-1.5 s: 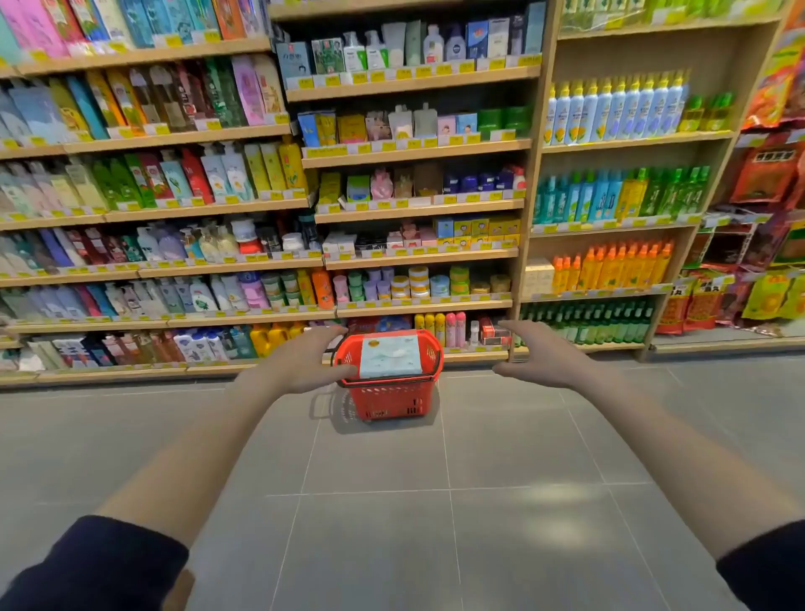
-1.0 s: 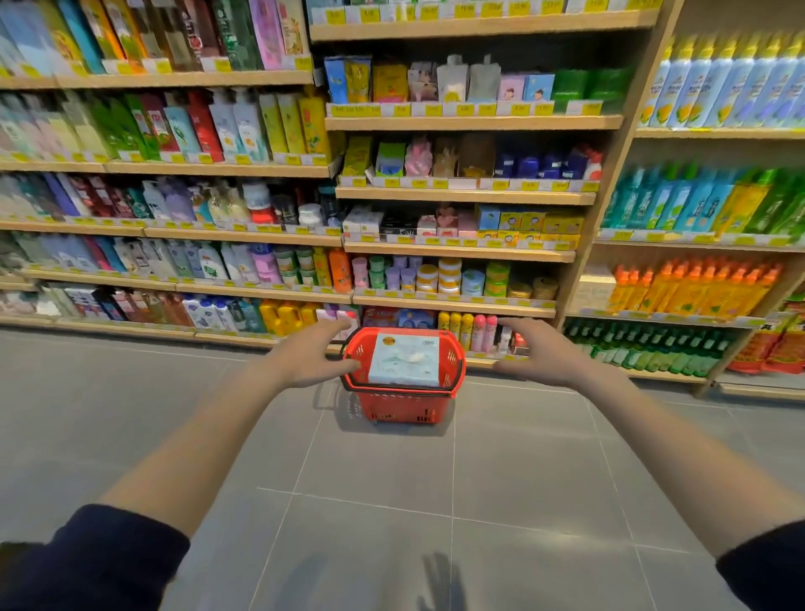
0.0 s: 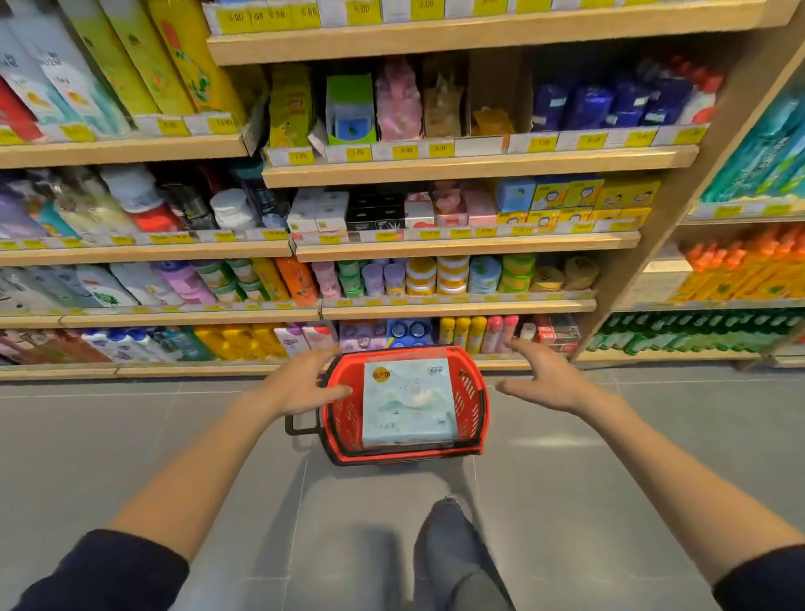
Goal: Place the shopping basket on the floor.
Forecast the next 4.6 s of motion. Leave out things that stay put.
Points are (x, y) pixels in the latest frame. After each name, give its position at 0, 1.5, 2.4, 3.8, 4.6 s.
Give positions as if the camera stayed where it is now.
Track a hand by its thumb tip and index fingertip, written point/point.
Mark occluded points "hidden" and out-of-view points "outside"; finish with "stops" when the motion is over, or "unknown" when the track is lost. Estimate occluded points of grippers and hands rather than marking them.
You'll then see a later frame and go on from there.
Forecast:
red shopping basket: (404, 406) (403, 422) (400, 363) (30, 451) outside
light blue tissue pack: (409, 402) (408, 405) (400, 347) outside outside
left hand: (356, 388)/(344, 349) (339, 405)/(326, 377) (309, 364)/(295, 327) outside outside
right hand: (492, 386)/(502, 339) (472, 400)/(471, 370) (480, 329)/(469, 292) (104, 293)/(107, 261) outside

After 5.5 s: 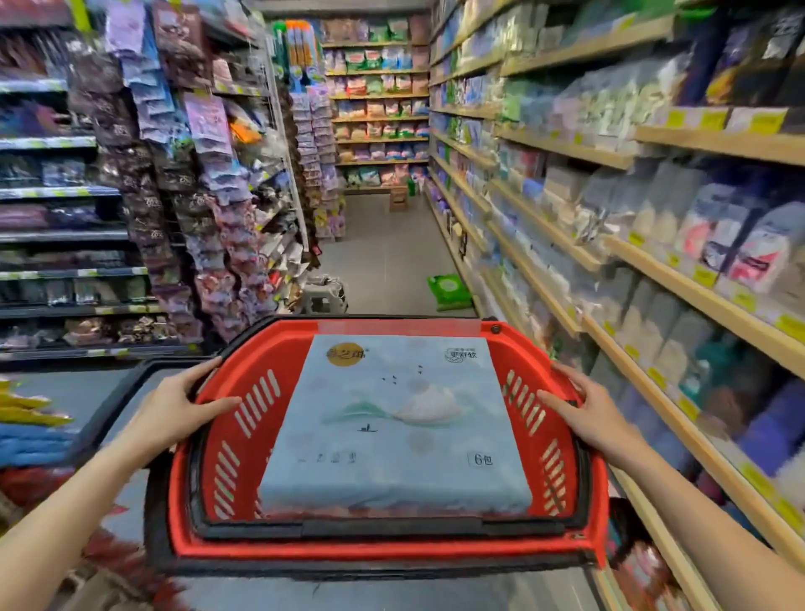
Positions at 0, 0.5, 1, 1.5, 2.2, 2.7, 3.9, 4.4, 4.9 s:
red shopping basket: (384, 443) (359, 285) (343, 233) (348, 206) (349, 189) (377, 186) (428, 201) (448, 232) (458, 274)
light blue tissue pack: (395, 418) (364, 268) (348, 221) (350, 196) (353, 181) (380, 178) (432, 195) (450, 229) (459, 273)
left hand: (243, 399)/(225, 357) (268, 266)/(249, 246) (284, 211)/(271, 198) (300, 189)/(287, 183) (315, 169)/(312, 162) (350, 168)/(350, 164) (431, 188)/(442, 182) (446, 218)/(457, 213) (454, 259)/(464, 253)
right hand: (538, 397)/(545, 367) (442, 240)/(456, 230) (412, 211)/(421, 199) (397, 184)/(408, 179) (391, 183)/(400, 177) (414, 178)/(423, 174) (438, 197)/(453, 202) (460, 237)/(474, 239) (467, 286)/(481, 289)

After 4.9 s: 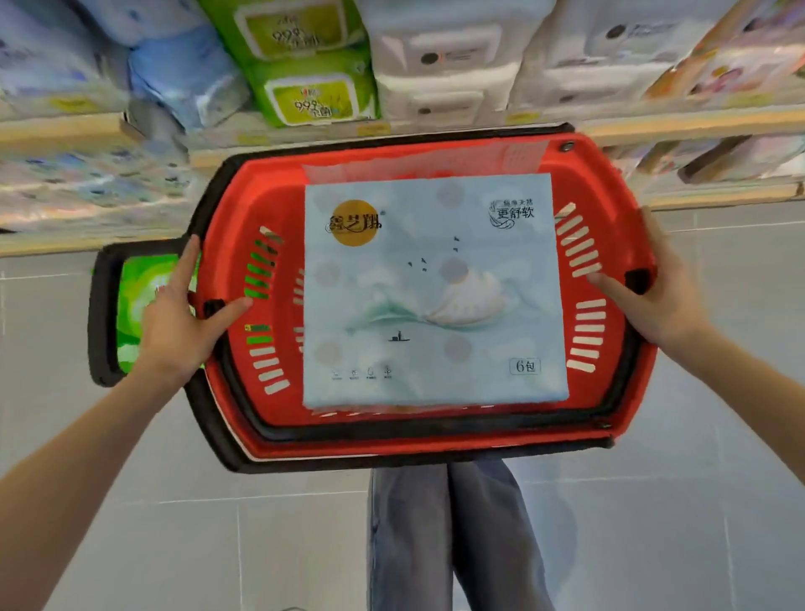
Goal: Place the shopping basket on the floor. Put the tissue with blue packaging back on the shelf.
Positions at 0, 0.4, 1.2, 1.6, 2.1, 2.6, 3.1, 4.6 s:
red shopping basket: (420, 299) (423, 278) (428, 272) (428, 271) (428, 271) (428, 271) (428, 271) hidden
light blue tissue pack: (434, 292) (434, 273) (437, 271) (438, 271) (438, 271) (440, 269) (455, 206) hidden
left hand: (251, 300)/(192, 236) (301, 275)/(260, 229) (306, 265)/(269, 221) (338, 289)/(304, 236) (404, 301)/(375, 241) (404, 305)/(371, 238) (409, 272)/(341, 139) unknown
right hand: (594, 272)/(642, 209) (546, 263)/(581, 215) (542, 263)/(583, 213) (525, 290)/(568, 241) (471, 300)/(502, 241) (475, 307)/(506, 236) (516, 272)/(578, 150) unknown

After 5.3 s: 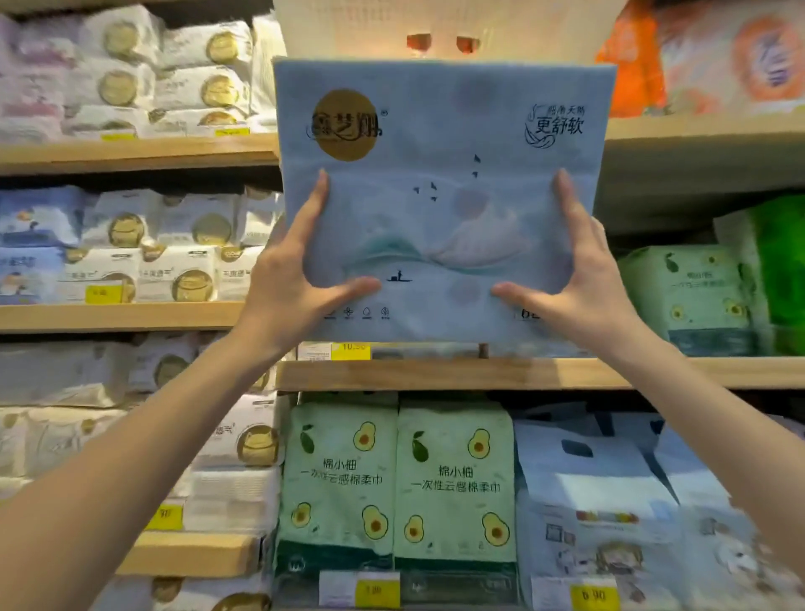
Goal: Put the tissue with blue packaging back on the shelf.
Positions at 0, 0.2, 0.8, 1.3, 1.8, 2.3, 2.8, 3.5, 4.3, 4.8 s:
light blue tissue pack: (440, 204) (418, 202) (413, 249) (411, 280) (412, 287) (414, 292) (414, 293) (408, 288) (410, 296) (408, 296)
left hand: (382, 280)/(319, 168) (373, 269)/(315, 170) (377, 295)/(336, 216) (380, 316)/(341, 232) (383, 318)/(347, 243) (384, 322)/(354, 270) (383, 323)/(354, 272) (376, 318)/(352, 254) (366, 330)/(358, 265) (376, 323)/(359, 269)
right hand: (492, 287)/(557, 170) (472, 274)/(532, 167) (454, 301)/(502, 216) (450, 320)/(480, 233) (464, 325)/(478, 247) (477, 328)/(473, 256) (472, 328)/(477, 257) (468, 328)/(485, 262) (472, 328)/(468, 261) (468, 323)/(475, 255)

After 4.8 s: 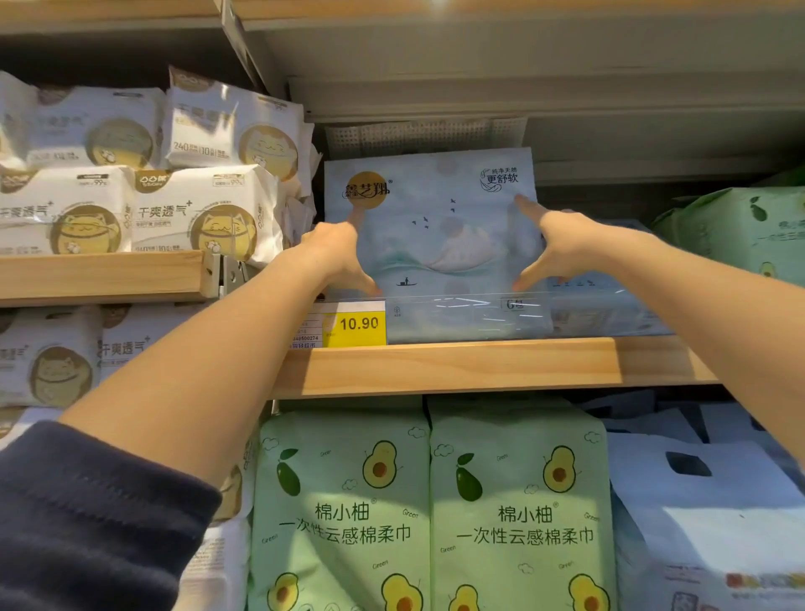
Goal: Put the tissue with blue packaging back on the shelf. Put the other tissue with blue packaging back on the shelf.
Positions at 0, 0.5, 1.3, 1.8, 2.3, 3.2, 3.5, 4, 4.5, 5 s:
left hand: (383, 290)/(355, 217) (388, 268)/(347, 211) (681, 506)/(440, 272) unknown
right hand: (512, 288)/(516, 194) (518, 279)/(533, 195) outside unknown

